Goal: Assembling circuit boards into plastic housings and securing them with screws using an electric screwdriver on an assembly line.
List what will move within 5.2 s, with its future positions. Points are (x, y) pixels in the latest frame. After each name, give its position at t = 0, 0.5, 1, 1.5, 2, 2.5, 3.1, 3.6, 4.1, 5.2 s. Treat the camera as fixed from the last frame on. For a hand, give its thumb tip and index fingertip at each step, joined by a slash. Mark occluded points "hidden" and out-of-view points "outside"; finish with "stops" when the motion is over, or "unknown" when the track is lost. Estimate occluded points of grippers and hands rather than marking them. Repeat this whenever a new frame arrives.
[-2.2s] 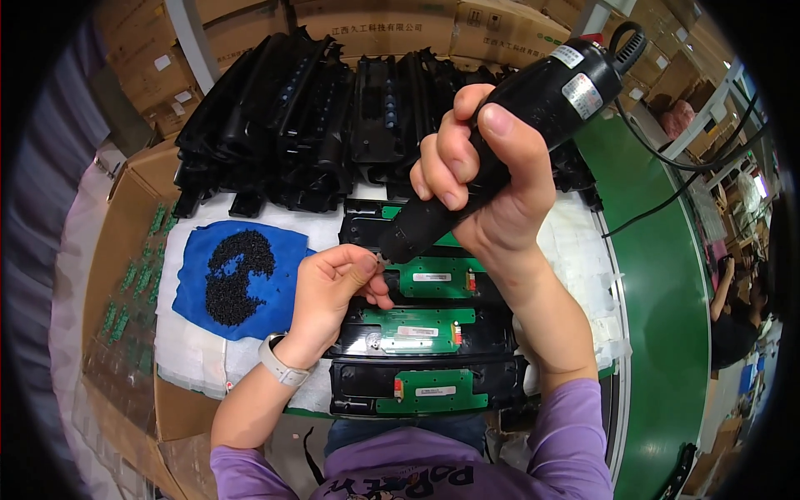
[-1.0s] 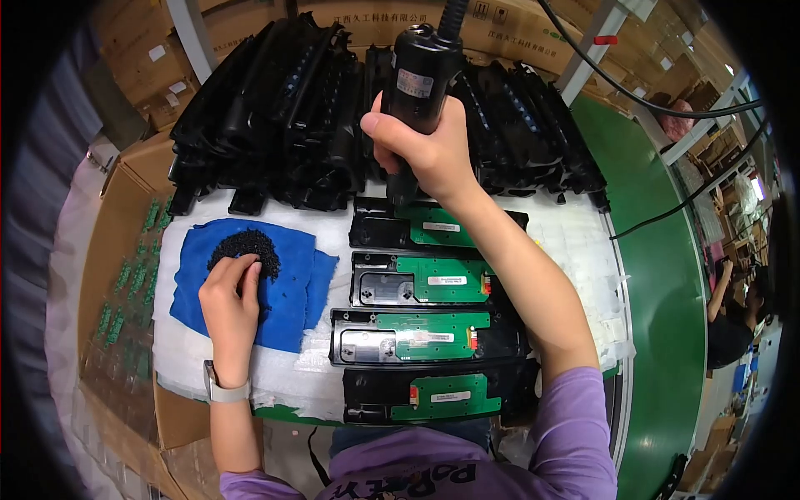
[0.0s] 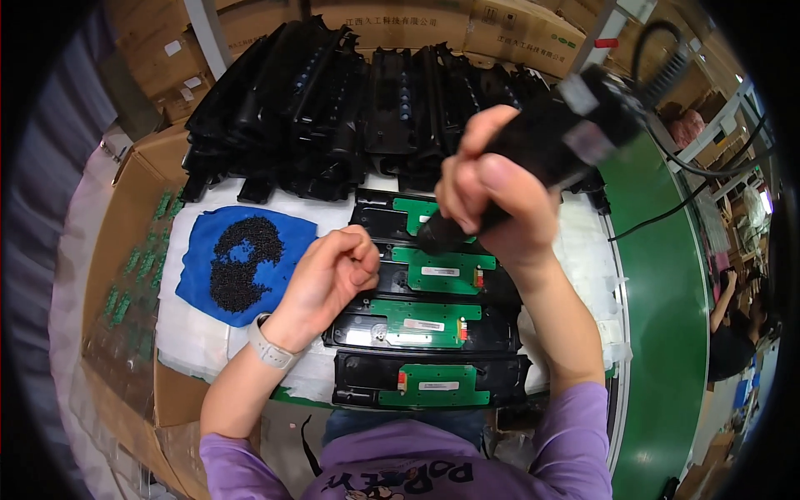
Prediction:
black electric screwdriver: (535, 152) (596, 190) (566, 191) (537, 182) (502, 162) (485, 162) (493, 159) (553, 187) (546, 188) (476, 166)
left hand: (355, 236)/(352, 256) (404, 253)/(415, 249) (401, 263)/(411, 254) (409, 279)/(413, 270) (409, 283)/(410, 275) (411, 285)/(410, 280) (403, 265)/(400, 271) (400, 273)/(406, 266) (392, 261)/(402, 266) (362, 233)/(384, 245)
right hand: (482, 162)/(466, 141) (621, 186)/(564, 143) (585, 182)/(546, 143) (575, 133)/(540, 126) (450, 177)/(447, 161) (425, 185)/(432, 175) (439, 187)/(440, 176) (590, 141)/(550, 139) (569, 136)/(536, 139) (419, 202)/(434, 203)

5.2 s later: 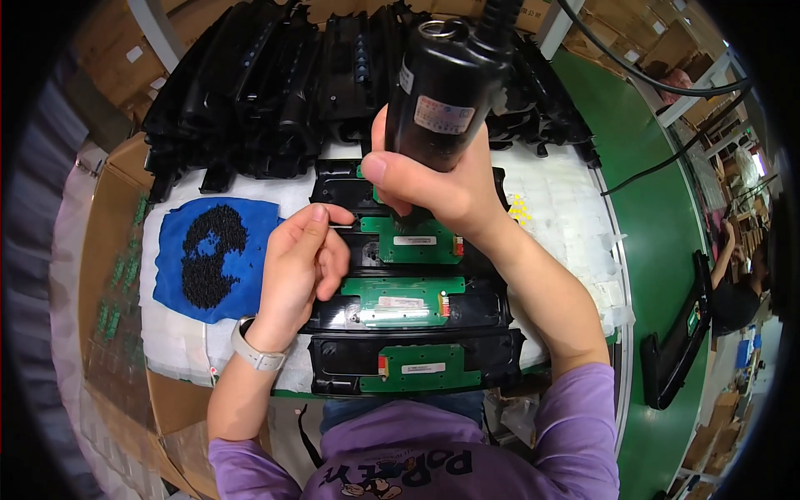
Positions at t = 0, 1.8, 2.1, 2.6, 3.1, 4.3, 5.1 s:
black electric screwdriver: (432, 115) (445, 139) (448, 136) (412, 142) (502, 156) (526, 138) (544, 111)
left hand: (321, 209)/(347, 219) (311, 217)/(328, 204) (320, 213)/(336, 212) (334, 219)/(351, 207) (333, 213)/(389, 220) (367, 257)/(373, 246) (213, 261)/(198, 254)
right hand: (366, 166)/(388, 164) (359, 212)/(367, 174) (359, 207)/(368, 171) (341, 222)/(355, 188) (501, 154)/(428, 123) (567, 85)/(507, 74) (486, 111)/(484, 126)

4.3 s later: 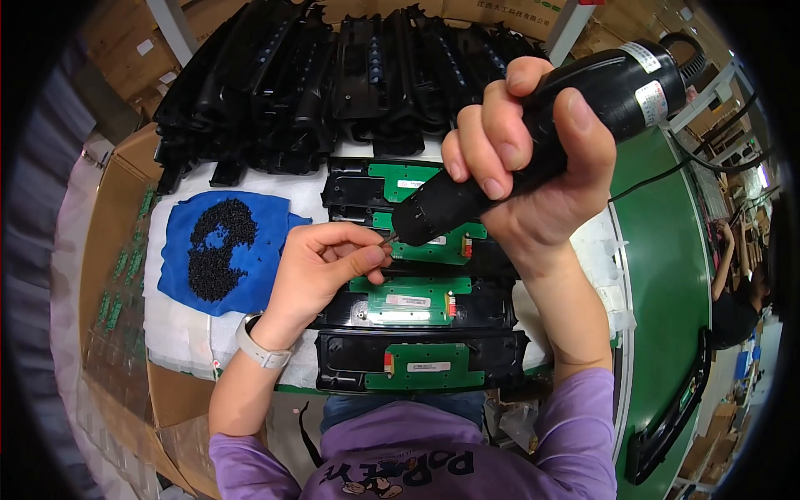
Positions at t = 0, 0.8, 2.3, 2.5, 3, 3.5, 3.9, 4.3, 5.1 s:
black electric screwdriver: (541, 140) (556, 116) (514, 120) (561, 137) (585, 159) (579, 163) (557, 158) (552, 160) (550, 138)
left hand: (379, 253)/(384, 243) (220, 254)/(205, 246) (394, 203)/(405, 210) (404, 228)/(415, 226) (407, 239)/(416, 241) (409, 251)/(417, 247) (408, 250)/(412, 249) (409, 243)/(412, 248) (369, 208)/(376, 207)
right hand: (580, 92)/(525, 79) (502, 114)/(498, 128) (457, 139)/(465, 146) (531, 122)/(503, 110) (614, 130)/(578, 99) (609, 123)/(565, 103) (591, 106)/(556, 106) (589, 105)/(553, 106) (484, 146)/(480, 160)

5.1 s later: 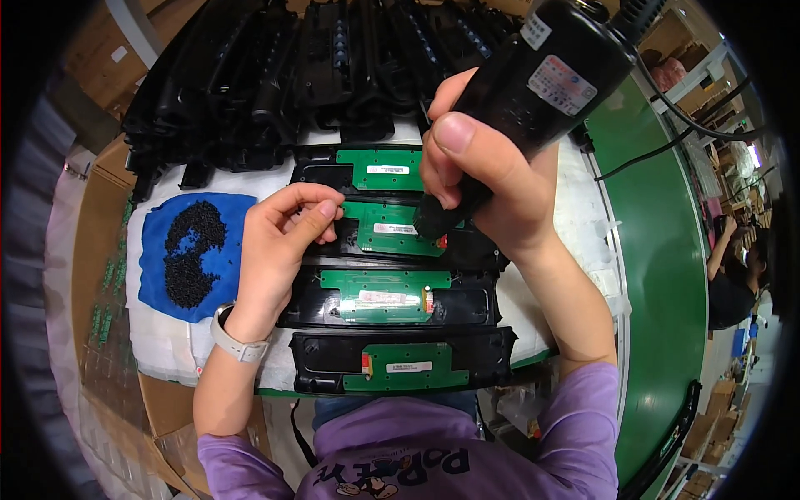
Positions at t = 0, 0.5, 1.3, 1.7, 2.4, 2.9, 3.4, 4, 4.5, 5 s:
black electric screwdriver: (522, 110) (527, 115) (507, 109) (472, 117) (566, 137) (523, 120) (476, 136) (567, 139) (551, 145) (546, 136)
left hand: (334, 201)/(342, 199) (334, 202)/(344, 202) (338, 207)/(350, 202) (337, 204)/(351, 197) (368, 244)/(373, 231) (327, 200)/(341, 188) (306, 184)/(328, 193) (349, 213)/(352, 220) (367, 233)/(364, 236) (373, 233)/(376, 233)
right hand: (441, 123)/(442, 141) (441, 128)/(438, 132) (422, 133)/(431, 124) (399, 146)/(421, 151) (604, 84)/(546, 69) (441, 138)/(426, 121) (371, 206)/(394, 169) (541, 129)/(479, 99) (609, 96)/(546, 70) (589, 73)/(540, 73)

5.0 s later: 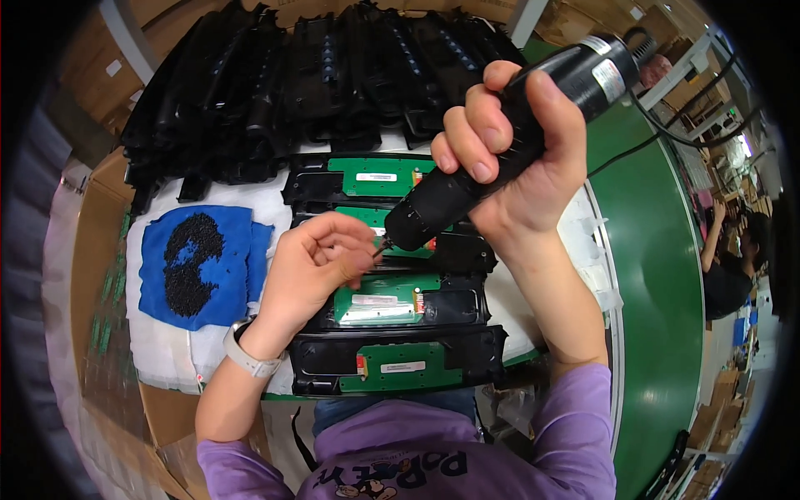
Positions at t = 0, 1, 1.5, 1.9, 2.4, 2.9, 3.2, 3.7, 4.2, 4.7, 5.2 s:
black electric screwdriver: (512, 137) (512, 121) (563, 150) (548, 174) (526, 170) (358, 101) (341, 101) (314, 100) (502, 123) (508, 146) (508, 150)
left hand: (362, 239)/(365, 239) (319, 206)/(322, 207) (345, 220)/(348, 236) (376, 260)/(371, 259) (375, 261)/(373, 260) (194, 255)/(175, 250) (182, 259)/(176, 262) (198, 233)/(205, 238) (318, 230)/(333, 240) (330, 241)/(340, 243) (315, 232)/(309, 232)
right hand: (550, 75)/(504, 80) (457, 138)/(467, 140) (568, 123)/(533, 105) (613, 133)/(564, 114) (582, 115)/(534, 105) (294, 129)/(306, 132) (279, 131)/(295, 134) (262, 144)/(292, 153) (554, 92)/(471, 44) (528, 116)/(473, 75) (462, 149)/(443, 135)

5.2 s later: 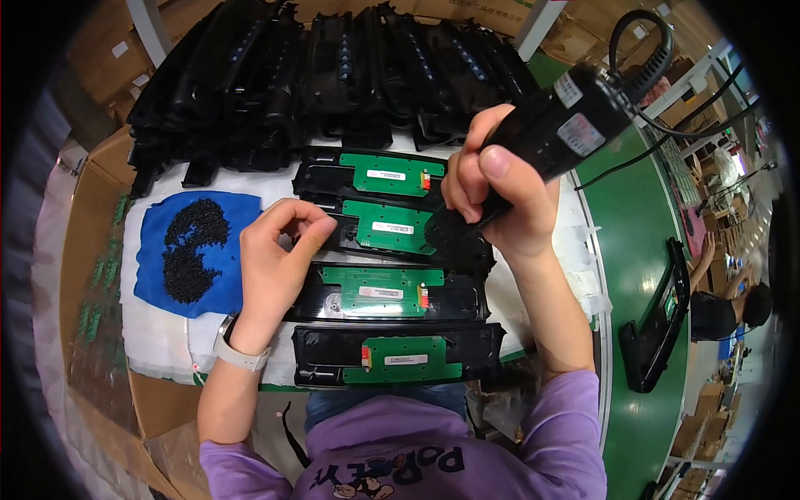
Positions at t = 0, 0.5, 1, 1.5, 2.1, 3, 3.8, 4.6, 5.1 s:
black electric screwdriver: (528, 156) (520, 159) (505, 159) (542, 193) (539, 210) (546, 191) (517, 182) (453, 166) (471, 161)
left hand: (327, 223)/(321, 223) (332, 232)/(328, 226) (339, 238)/(333, 238) (369, 263)/(366, 257) (373, 272)/(375, 273) (320, 223)/(321, 209) (308, 227)/(315, 215) (391, 296)/(385, 284) (378, 282)/(380, 277)
right hand: (489, 152)/(468, 138) (461, 173)/(462, 159) (433, 185)/(444, 164) (602, 151)/(558, 131) (599, 181)/(556, 158) (578, 154)/(546, 144) (445, 203)/(440, 180) (381, 231)/(393, 206) (389, 228)/(403, 206)

